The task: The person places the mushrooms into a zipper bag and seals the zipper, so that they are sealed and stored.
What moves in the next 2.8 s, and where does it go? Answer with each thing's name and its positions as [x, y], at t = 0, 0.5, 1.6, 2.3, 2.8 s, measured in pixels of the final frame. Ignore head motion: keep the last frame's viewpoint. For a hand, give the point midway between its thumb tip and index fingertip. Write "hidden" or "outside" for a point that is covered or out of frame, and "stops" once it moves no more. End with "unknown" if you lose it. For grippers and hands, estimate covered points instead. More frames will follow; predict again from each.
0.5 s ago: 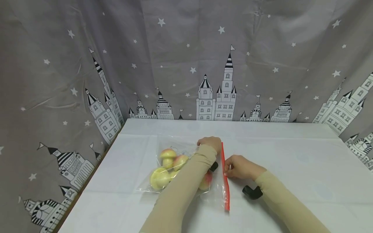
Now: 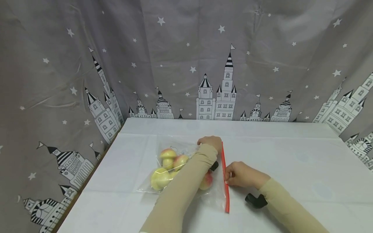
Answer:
left hand: [210, 146] [210, 146] [209, 152] [200, 145] [165, 156]
right hand: [221, 182] [221, 193] [226, 206] [225, 200] [254, 163]

